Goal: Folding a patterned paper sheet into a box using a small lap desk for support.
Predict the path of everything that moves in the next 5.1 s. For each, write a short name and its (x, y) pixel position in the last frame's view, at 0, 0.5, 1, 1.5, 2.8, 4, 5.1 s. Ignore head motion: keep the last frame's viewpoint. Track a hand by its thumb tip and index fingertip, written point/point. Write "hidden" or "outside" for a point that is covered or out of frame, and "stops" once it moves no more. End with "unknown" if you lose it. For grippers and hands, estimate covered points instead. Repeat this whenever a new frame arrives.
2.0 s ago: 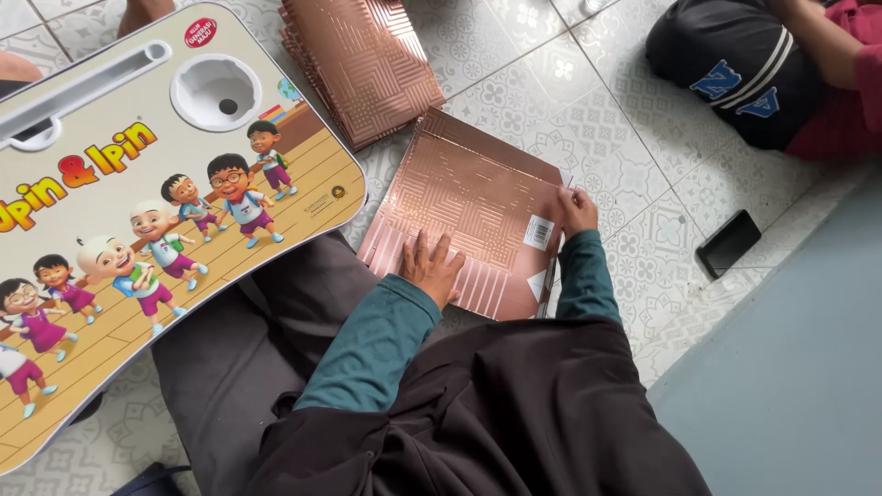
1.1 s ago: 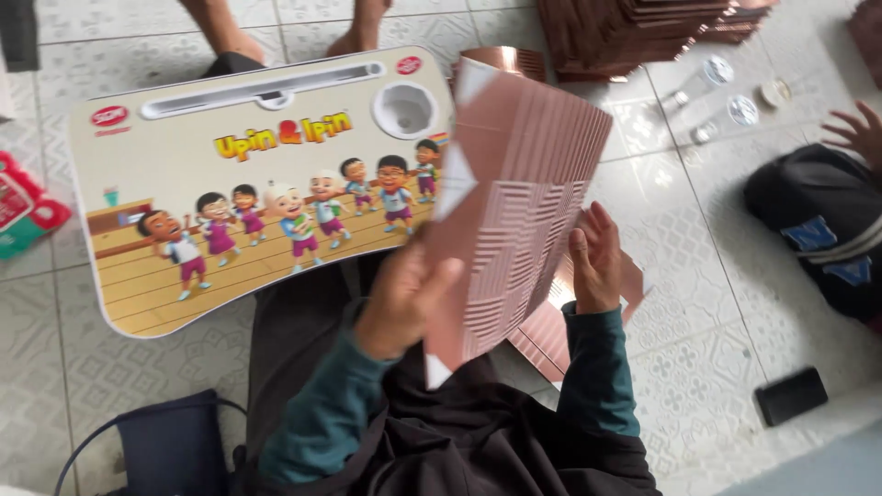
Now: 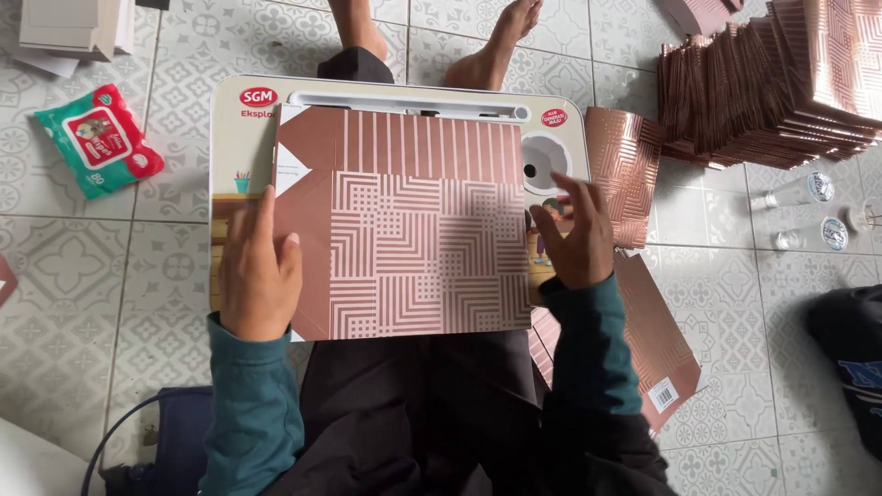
rose-gold patterned paper sheet: (402, 223) (382, 221) (372, 215) (391, 198) (386, 200) (393, 171) (389, 161)
left hand: (289, 238)/(270, 188) (412, 309)/(401, 281) (356, 225)/(327, 193) (401, 172)/(388, 147) (364, 268)/(315, 219) (263, 205)/(258, 212) (358, 245)/(345, 209)
right hand: (533, 207)/(553, 175) (464, 197)/(454, 161) (436, 347)/(429, 311) (365, 356)/(344, 314) (504, 222)/(525, 200) (533, 182)/(536, 186) (489, 215)/(494, 206)

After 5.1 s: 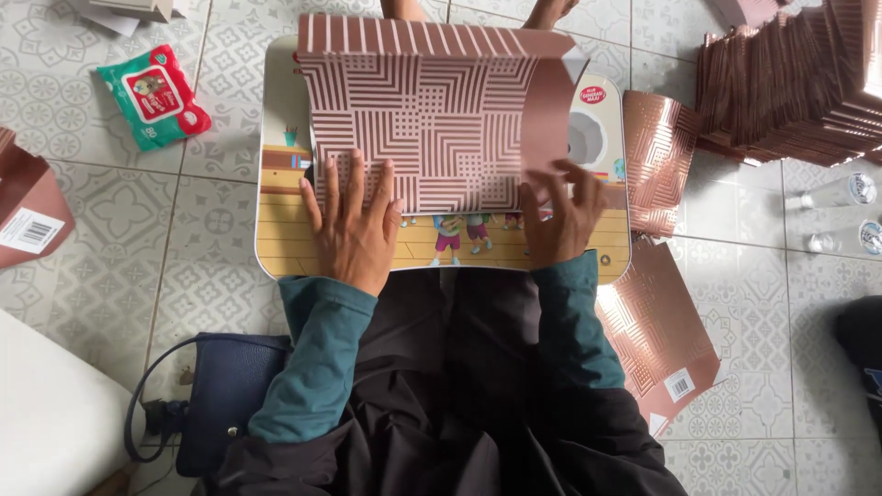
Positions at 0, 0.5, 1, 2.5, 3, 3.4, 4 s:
rose-gold patterned paper sheet: (434, 121) (432, 128) (428, 129) (430, 132) (431, 131) (425, 215) (426, 210)
left hand: (400, 199)/(389, 165) (401, 213)/(396, 175) (398, 215)/(392, 175) (327, 227)/(342, 191) (401, 202)/(419, 165) (473, 248)/(472, 198) (473, 261)/(457, 211)
right hand: (525, 183)/(531, 174) (475, 235)/(469, 216) (408, 253)/(406, 216) (390, 248)/(384, 228) (476, 234)/(469, 222) (469, 327)/(467, 314) (410, 149)/(406, 111)

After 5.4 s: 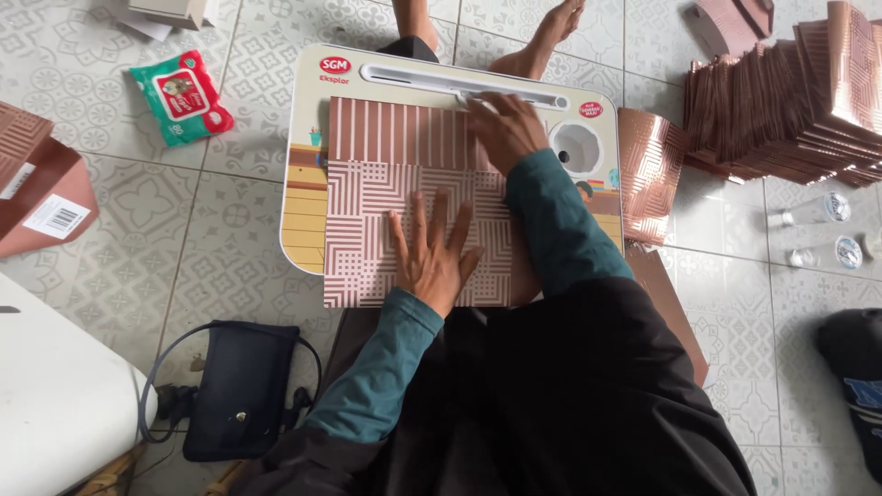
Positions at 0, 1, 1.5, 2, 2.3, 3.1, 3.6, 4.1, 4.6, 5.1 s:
rose-gold patterned paper sheet: (433, 204) (466, 159) (466, 159) (469, 164) (462, 160) (461, 164) (459, 170) stops
left hand: (484, 249)/(469, 202) (412, 192)/(407, 190) (421, 198)/(402, 183) (415, 206)/(404, 165) (398, 200)/(400, 165) (413, 208)/(402, 185) (407, 220)/(403, 188) (429, 231)/(405, 175) (429, 232)/(411, 173) (429, 199)/(428, 164)
right hand: (472, 122)/(465, 98) (537, 154)/(530, 144) (523, 147)/(526, 139) (520, 143)/(528, 91) (430, 134)/(383, 108) (408, 149)/(384, 120) (408, 141)/(395, 108) (410, 143)/(396, 111) (450, 230)/(440, 195) (445, 241)/(442, 203)

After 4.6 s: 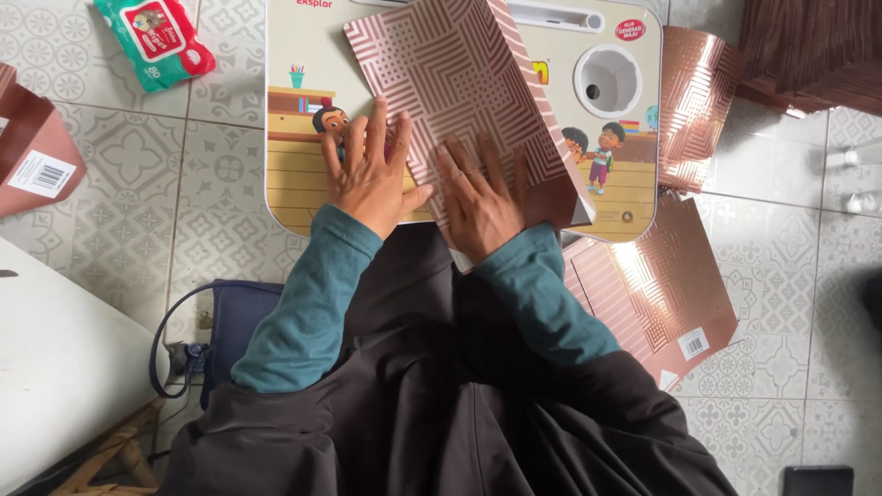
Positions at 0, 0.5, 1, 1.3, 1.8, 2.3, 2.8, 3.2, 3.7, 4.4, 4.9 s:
rose-gold patterned paper sheet: (466, 118) (468, 116) (470, 121) (474, 123) (466, 124) (456, 122) (454, 119) (451, 122) (458, 121) (462, 138) (607, 463)
left hand: (429, 189)/(405, 120) (426, 151)/(424, 109) (439, 133)/(427, 114) (473, 103)/(481, 49) (500, 96)/(482, 47) (500, 95)/(492, 49) (482, 97)/(461, 43) (478, 94)/(462, 41) (494, 104)/(488, 52) (492, 123)/(483, 71) outside/(560, 354)
right hand: (450, 187)/(437, 147) (444, 201)/(439, 156) (485, 246)/(465, 209) (497, 254)/(476, 228) (522, 146)/(559, 73) (513, 112)/(507, 101) (462, 65)/(457, 27) (458, 37)/outside (528, 157)/(523, 132) (554, 228)/(556, 221) (699, 352)/(675, 350)

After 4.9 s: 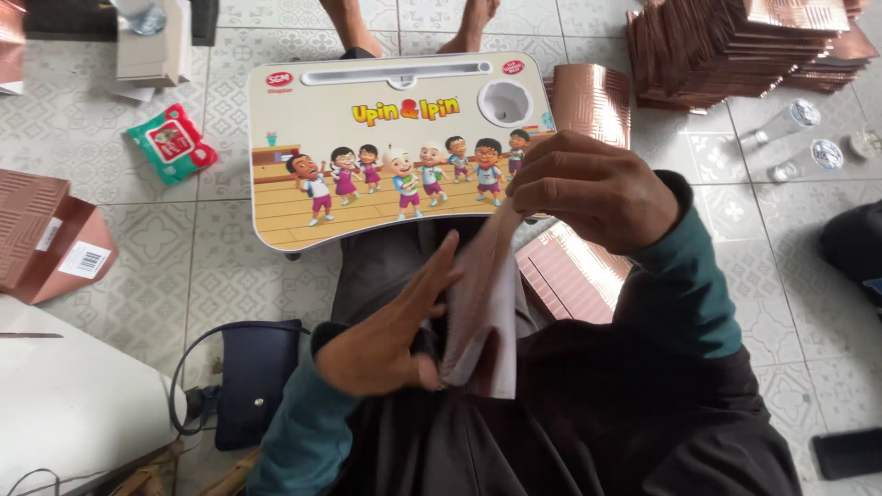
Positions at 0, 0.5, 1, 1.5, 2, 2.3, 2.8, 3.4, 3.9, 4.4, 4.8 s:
rose-gold patterned paper sheet: (485, 303) (453, 250) (457, 247) (447, 255) (453, 248) (444, 245) (436, 242) (435, 229) (452, 253) (443, 244) (439, 242)
left hand: (443, 392)/(449, 246) (457, 339)/(457, 262) (415, 326)/(382, 317) (410, 305)/(377, 303) (416, 346)/(403, 277) (415, 334)/(393, 298) (416, 320)/(402, 311) (408, 299)/(393, 320) (428, 286)/(420, 306) (452, 300)/(436, 293) (442, 293)/(438, 298)
right hand: (518, 208)/(505, 212) (458, 290)/(442, 204) (449, 311)/(426, 307) (471, 321)/(427, 304) (448, 331)/(439, 273) (442, 322)/(437, 284) (441, 308)/(425, 303) (463, 302)/(471, 311) (466, 308)/(451, 274) (466, 297)/(461, 278) (462, 300)/(469, 288)

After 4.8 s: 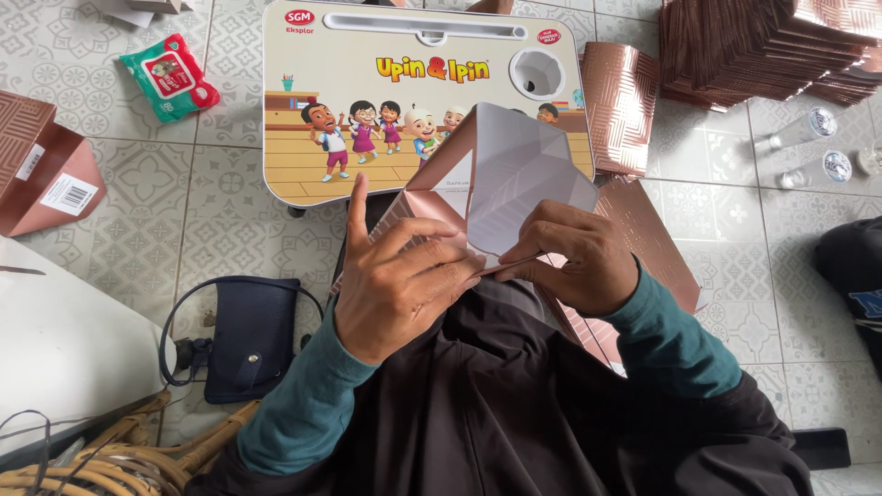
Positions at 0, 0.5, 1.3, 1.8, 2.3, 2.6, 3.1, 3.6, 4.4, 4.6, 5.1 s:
rose-gold patterned paper sheet: (482, 209) (481, 210) (481, 239) (481, 291) (480, 291) (486, 290) (502, 258) (499, 282) (499, 244) (497, 245) (506, 234)
left hand: (481, 263)/(477, 268) (480, 264)/(482, 268) (434, 216)/(435, 178) (466, 242)/(485, 228) (457, 241)/(478, 233) (459, 242)/(471, 243) (418, 201)/(437, 143) (582, 490)/(533, 399) (477, 279)/(453, 316) (490, 301)/(449, 316) (473, 262)/(461, 275)
right hand: (498, 273)/(506, 261) (484, 260)/(490, 268) (516, 325)/(491, 313) (496, 234)/(494, 210) (501, 222)/(501, 217) (469, 230)/(472, 235) (541, 188)/(538, 196) (564, 209)/(567, 220) (530, 334)/(494, 331) (541, 337)/(491, 326) (519, 272)/(501, 225)

